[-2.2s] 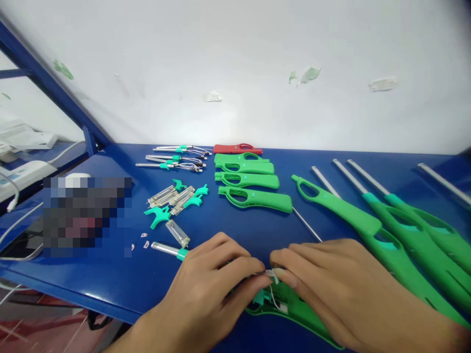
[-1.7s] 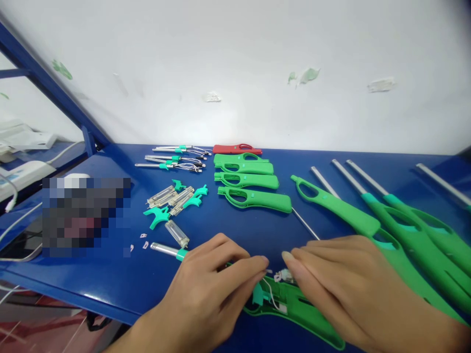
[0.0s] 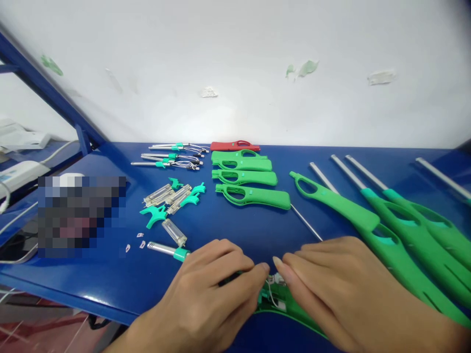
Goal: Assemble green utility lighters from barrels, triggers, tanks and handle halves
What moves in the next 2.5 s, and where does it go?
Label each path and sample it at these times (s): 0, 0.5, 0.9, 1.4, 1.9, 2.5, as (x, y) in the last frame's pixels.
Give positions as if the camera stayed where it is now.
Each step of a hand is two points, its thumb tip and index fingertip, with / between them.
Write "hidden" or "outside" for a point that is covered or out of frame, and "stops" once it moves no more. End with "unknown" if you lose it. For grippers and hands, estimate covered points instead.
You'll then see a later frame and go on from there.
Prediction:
clear fuel tank: (280, 278) (278, 280) (277, 280) (276, 271) (286, 254) (282, 258)
left hand: (256, 276)/(270, 275) (257, 273)/(271, 274) (257, 277)/(270, 280) (251, 267)/(268, 266) (246, 261)/(263, 263) (243, 262)/(263, 264)
right hand: (288, 268)/(289, 290) (284, 267)/(299, 301) (284, 271)/(299, 304) (285, 265)/(273, 269) (282, 254)/(273, 260) (287, 265)/(269, 259)

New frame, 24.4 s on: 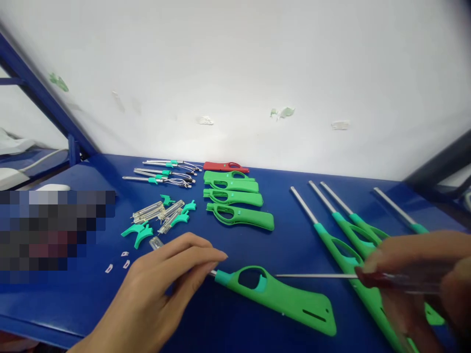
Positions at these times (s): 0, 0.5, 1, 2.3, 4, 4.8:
green lighter body with metal barrel: (265, 289) (265, 289) (265, 289) (258, 283) (235, 288) (241, 282)
green handle cover half: (283, 297) (283, 297) (283, 297) (261, 283) (252, 290) (260, 282)
red-handled screwdriver: hidden (295, 276) (296, 276) (403, 313) (324, 266) (325, 255)
left hand: (207, 256)/(227, 263) (222, 273)/(237, 278) (225, 279)/(239, 273) (333, 306)/(362, 292) (213, 303)/(227, 275) (224, 296)/(232, 264)

